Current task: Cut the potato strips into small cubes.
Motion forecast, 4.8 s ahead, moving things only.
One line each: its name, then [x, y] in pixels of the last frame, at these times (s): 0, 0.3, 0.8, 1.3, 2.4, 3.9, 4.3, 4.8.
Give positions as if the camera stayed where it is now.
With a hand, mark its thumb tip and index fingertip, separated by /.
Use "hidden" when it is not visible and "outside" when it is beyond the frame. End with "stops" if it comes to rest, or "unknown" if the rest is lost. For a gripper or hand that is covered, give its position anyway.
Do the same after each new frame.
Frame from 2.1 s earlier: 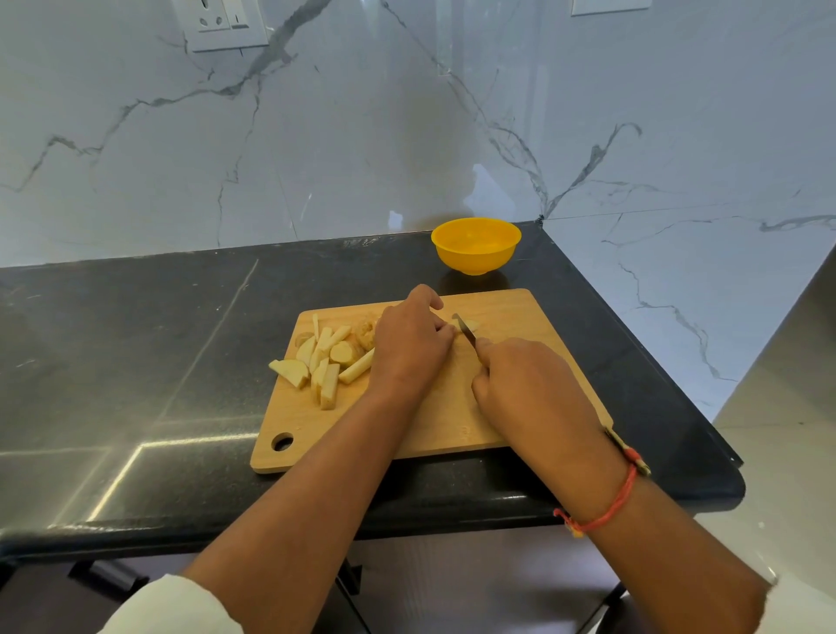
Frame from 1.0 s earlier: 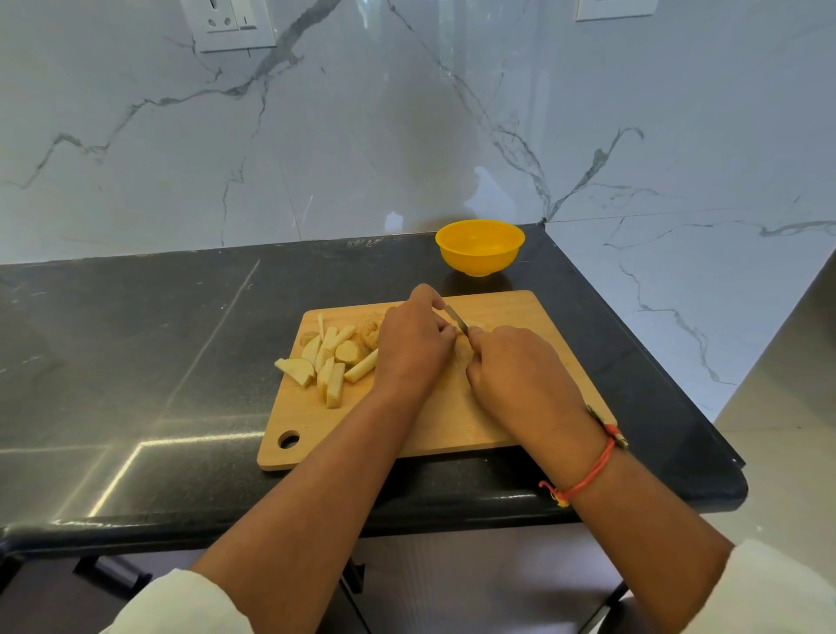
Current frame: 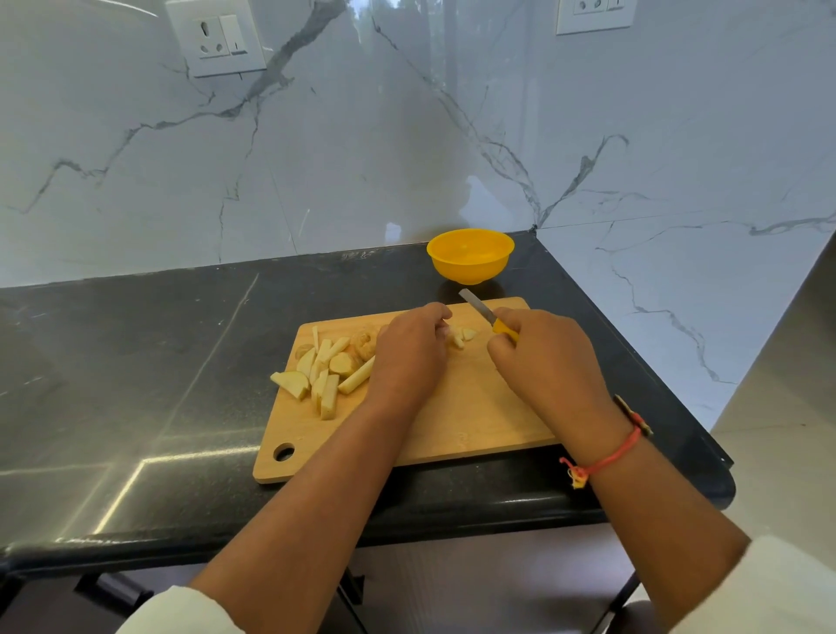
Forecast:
small knife with yellow handle: [496, 323] [507, 323] [508, 325] [505, 327] [524, 315] [479, 334] [473, 350] [463, 350]
pale potato strip: [455, 336] [463, 339] [459, 327] [461, 329] [483, 304] stops
left hand: [443, 321]/[448, 304] [478, 344]/[474, 310] [476, 339]/[481, 330] [478, 342]/[483, 337] [491, 306]/[490, 288] [443, 337]/[433, 321] [439, 334]/[432, 338] [434, 334]/[431, 326]
right hand: [500, 326]/[489, 307] [512, 325]/[507, 308] [510, 324]/[506, 305] [509, 327]/[499, 312] [528, 321]/[526, 306] [480, 336]/[477, 313] [467, 353]/[466, 318] [457, 355]/[454, 314]

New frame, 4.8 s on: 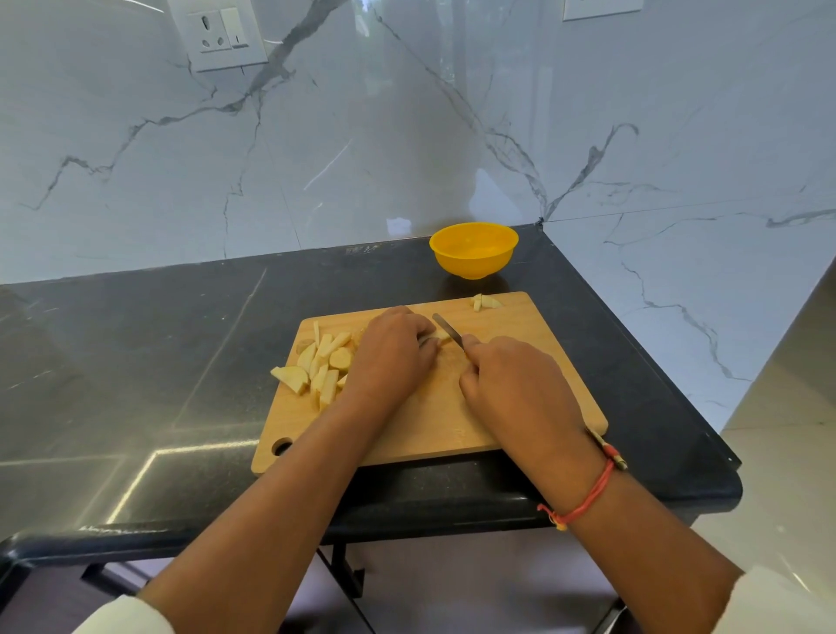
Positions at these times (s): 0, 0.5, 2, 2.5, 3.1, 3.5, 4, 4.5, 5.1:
right hand: [457, 350]/[454, 308] [465, 367]/[453, 324] [456, 358]/[447, 319] [469, 358]/[462, 315] [445, 348]/[441, 310] [464, 372]/[450, 326] [462, 359]/[455, 317] [452, 362]/[445, 317] [471, 371]/[462, 323]

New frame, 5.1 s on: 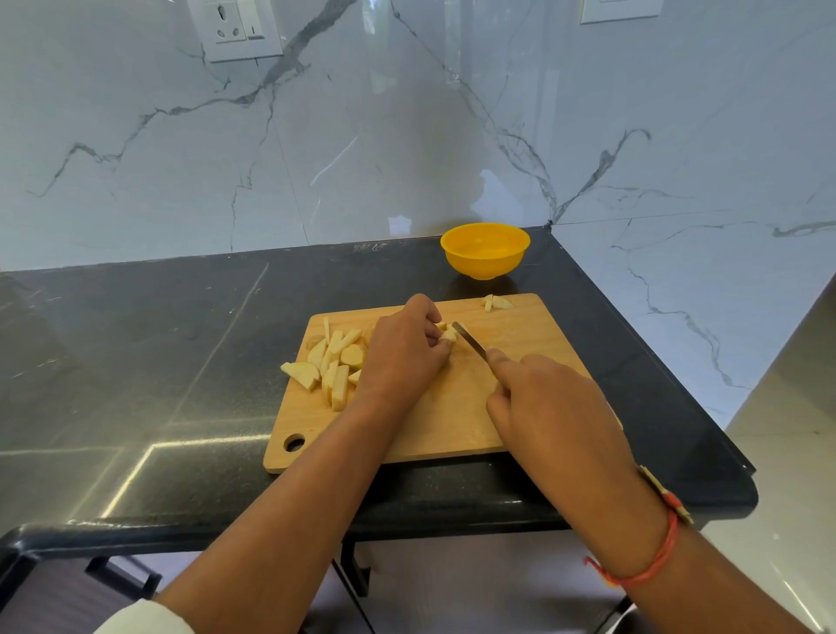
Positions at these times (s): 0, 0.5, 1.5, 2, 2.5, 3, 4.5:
small knife with yellow handle: [487, 357] [471, 350] [490, 362] [507, 324] [541, 305] [545, 303] [488, 337]
pale potato strip: [447, 333] [446, 336] [450, 330] [450, 334] [473, 320] [505, 307] hidden
long pale potato strip: hidden hidden hidden hidden hidden [371, 368] [434, 355]
left hand: [450, 338]/[444, 322] [451, 340]/[444, 322] [439, 331]/[434, 319] [452, 340]/[421, 301] [491, 328]/[470, 308] [527, 316]/[480, 279] [441, 351]/[434, 335]
right hand: [486, 371]/[477, 323] [467, 361]/[461, 318] [497, 375]/[477, 331] [511, 326]/[503, 298] [552, 311]/[536, 304] [553, 308]/[538, 296] [495, 339]/[487, 311]

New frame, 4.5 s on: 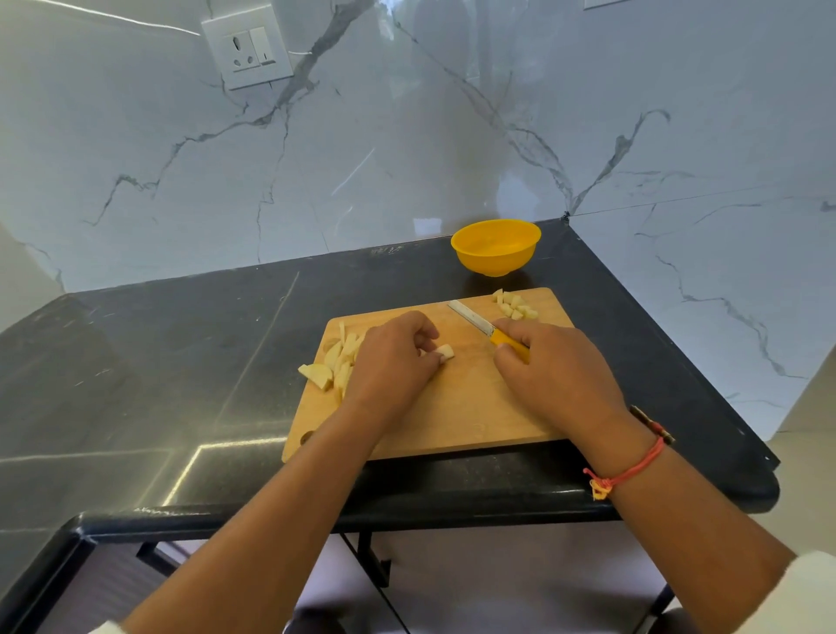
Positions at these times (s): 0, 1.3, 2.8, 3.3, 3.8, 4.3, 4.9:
small knife with yellow handle: [494, 333] [488, 345] [475, 346] [500, 366] [475, 344] [480, 362] [469, 347]
long pale potato strip: [440, 353] [457, 340] [456, 340] [455, 338] [450, 340] stops
left hand: [449, 349]/[442, 333] [452, 331]/[450, 326] [449, 331]/[447, 326] [450, 331]/[448, 328] [444, 337]/[435, 316] [443, 336]/[435, 321] [439, 340]/[424, 318]
right hand: [499, 335]/[493, 308] [486, 348]/[478, 314] [473, 349]/[464, 315] [510, 376]/[488, 333] [471, 347]/[463, 311] [482, 367]/[466, 326] [466, 351]/[457, 312]

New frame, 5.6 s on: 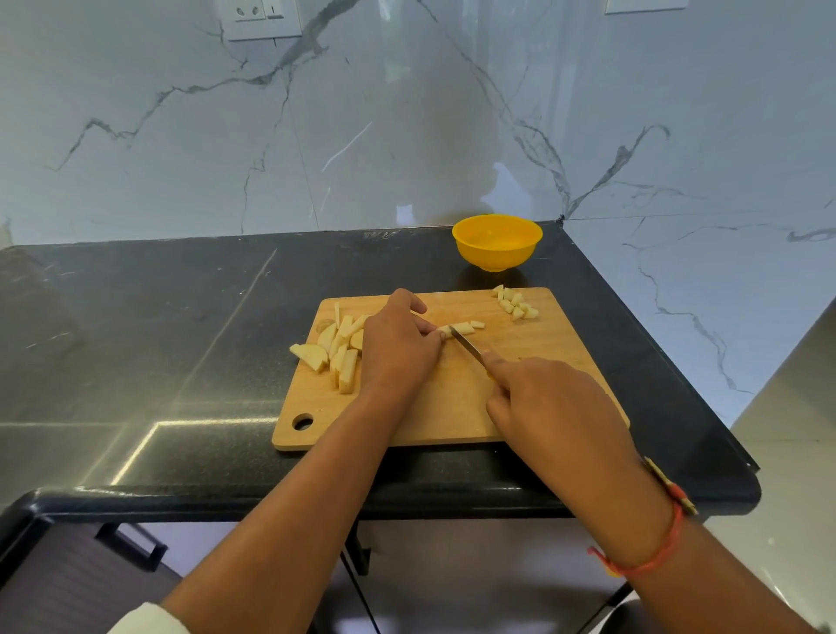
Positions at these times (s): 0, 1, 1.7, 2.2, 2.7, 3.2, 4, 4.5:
small knife with yellow handle: [483, 361] [468, 353] [528, 308] [553, 306] [548, 310] [513, 309] [492, 337] [492, 339]
long pale potato strip: [453, 329] [454, 330] [463, 328] [509, 318] [515, 315] stops
left hand: [441, 330]/[426, 309] [438, 328]/[428, 313] [454, 331]/[446, 310] [493, 314]/[489, 298] [511, 319]/[495, 290] [420, 314]/[414, 295] [411, 328]/[401, 304] [404, 324]/[408, 302]
right hand: [492, 369]/[473, 324] [468, 357]/[456, 323] [536, 315]/[521, 288] [560, 316]/[552, 297] [556, 315]/[550, 299] [521, 321]/[513, 288] [493, 343]/[489, 309] [491, 343]/[489, 310]

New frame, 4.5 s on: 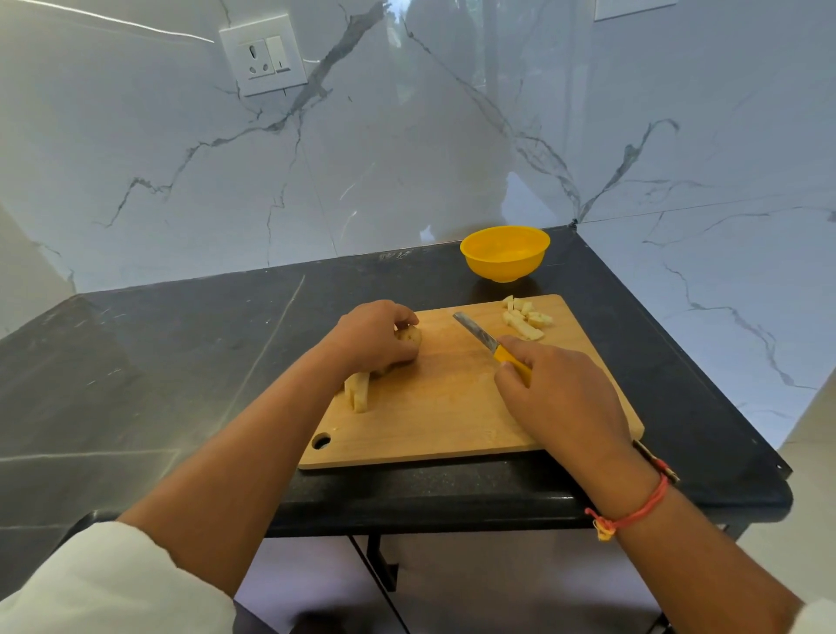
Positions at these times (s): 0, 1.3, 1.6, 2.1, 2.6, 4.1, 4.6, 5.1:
small knife with yellow handle: [498, 350] [503, 347] [502, 348] [502, 349] [501, 350] [502, 350] [492, 350] [509, 369]
potato strip with brown skin: [408, 337] [456, 347] [454, 348] [451, 348] [438, 344] [467, 344] stops
left hand: [415, 341]/[419, 320] [450, 349]/[459, 333] [447, 348]/[454, 338] [439, 341]/[454, 332] [439, 342]/[450, 334] [465, 336]/[469, 328] stops
right hand: [496, 354]/[494, 322] [501, 351]/[500, 320] [502, 351]/[501, 320] [501, 352]/[502, 320] [501, 353]/[502, 321] [500, 352]/[498, 322] [488, 350]/[483, 321] [524, 381]/[504, 340]

